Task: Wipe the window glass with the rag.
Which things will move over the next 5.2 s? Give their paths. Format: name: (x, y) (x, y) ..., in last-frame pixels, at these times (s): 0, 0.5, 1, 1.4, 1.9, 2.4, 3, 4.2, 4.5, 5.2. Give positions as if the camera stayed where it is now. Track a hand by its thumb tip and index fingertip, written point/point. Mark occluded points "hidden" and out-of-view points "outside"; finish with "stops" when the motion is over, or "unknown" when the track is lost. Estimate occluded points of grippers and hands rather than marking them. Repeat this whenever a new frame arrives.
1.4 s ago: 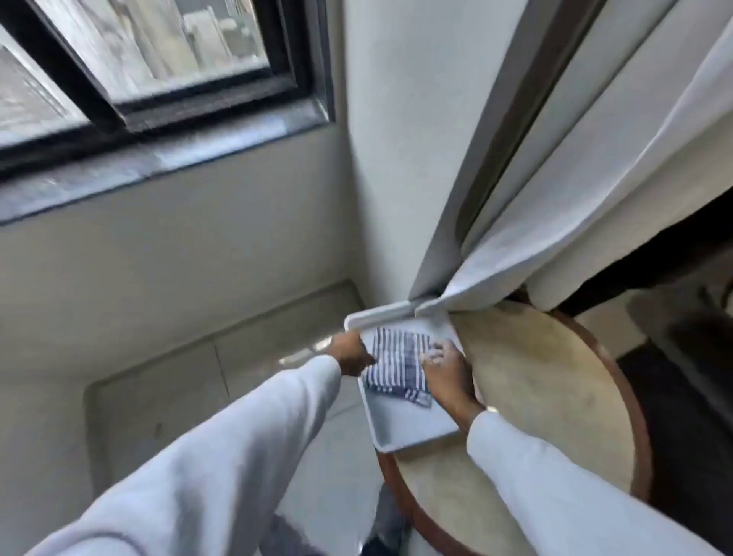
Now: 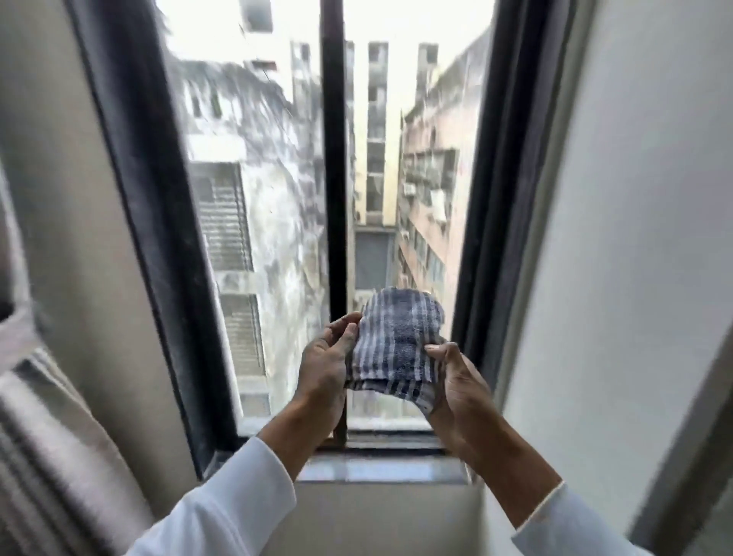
striped grey and white rag: (396, 346) (264, 166) (222, 149) (251, 147) (258, 198) (236, 203) (269, 242) (424, 201) (423, 152) (424, 158)
left hand: (356, 329)/(367, 321) (199, 160)/(192, 151) (166, 170)/(157, 137) (163, 169)/(158, 136) (169, 167)/(161, 137) (171, 169)/(165, 141) (171, 170)/(165, 136) (340, 169)/(340, 99) (339, 169)/(341, 99) (340, 171)/(336, 91)
right hand: (425, 351)/(406, 338) (282, 158)/(287, 151) (212, 170)/(187, 148) (243, 159)/(219, 142) (252, 217)/(218, 201) (231, 211)/(210, 203) (266, 260)/(263, 261) (408, 211)/(409, 176) (404, 164)/(405, 128) (401, 166)/(408, 133)

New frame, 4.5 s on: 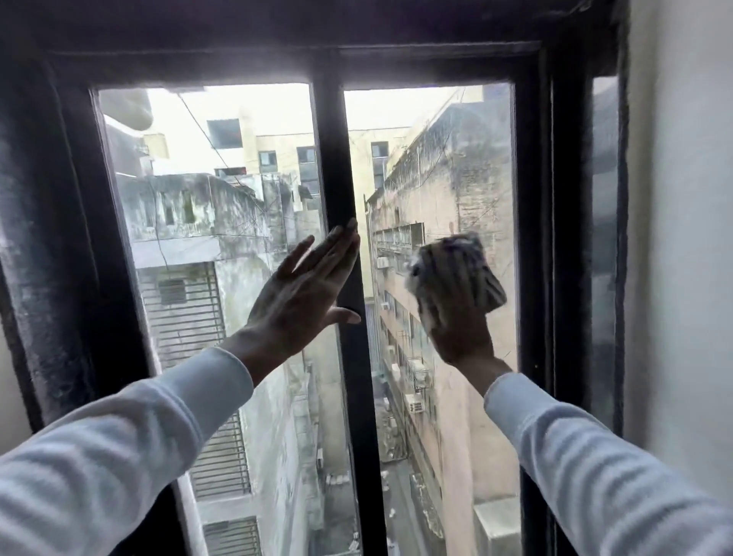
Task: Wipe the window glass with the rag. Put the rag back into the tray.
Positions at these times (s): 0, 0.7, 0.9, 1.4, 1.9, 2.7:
striped grey and white rag: (456, 273) (459, 281) (423, 353) (412, 359) (467, 439) outside
left hand: (355, 311)/(352, 230) (358, 314)/(345, 222) (359, 315)/(345, 223) (342, 321)/(365, 260) (432, 402)/(439, 418) outside
right hand: (432, 289)/(429, 248) (429, 292)/(433, 253) (401, 370)/(392, 330) (404, 338)/(405, 328) (466, 383)/(437, 394) unknown

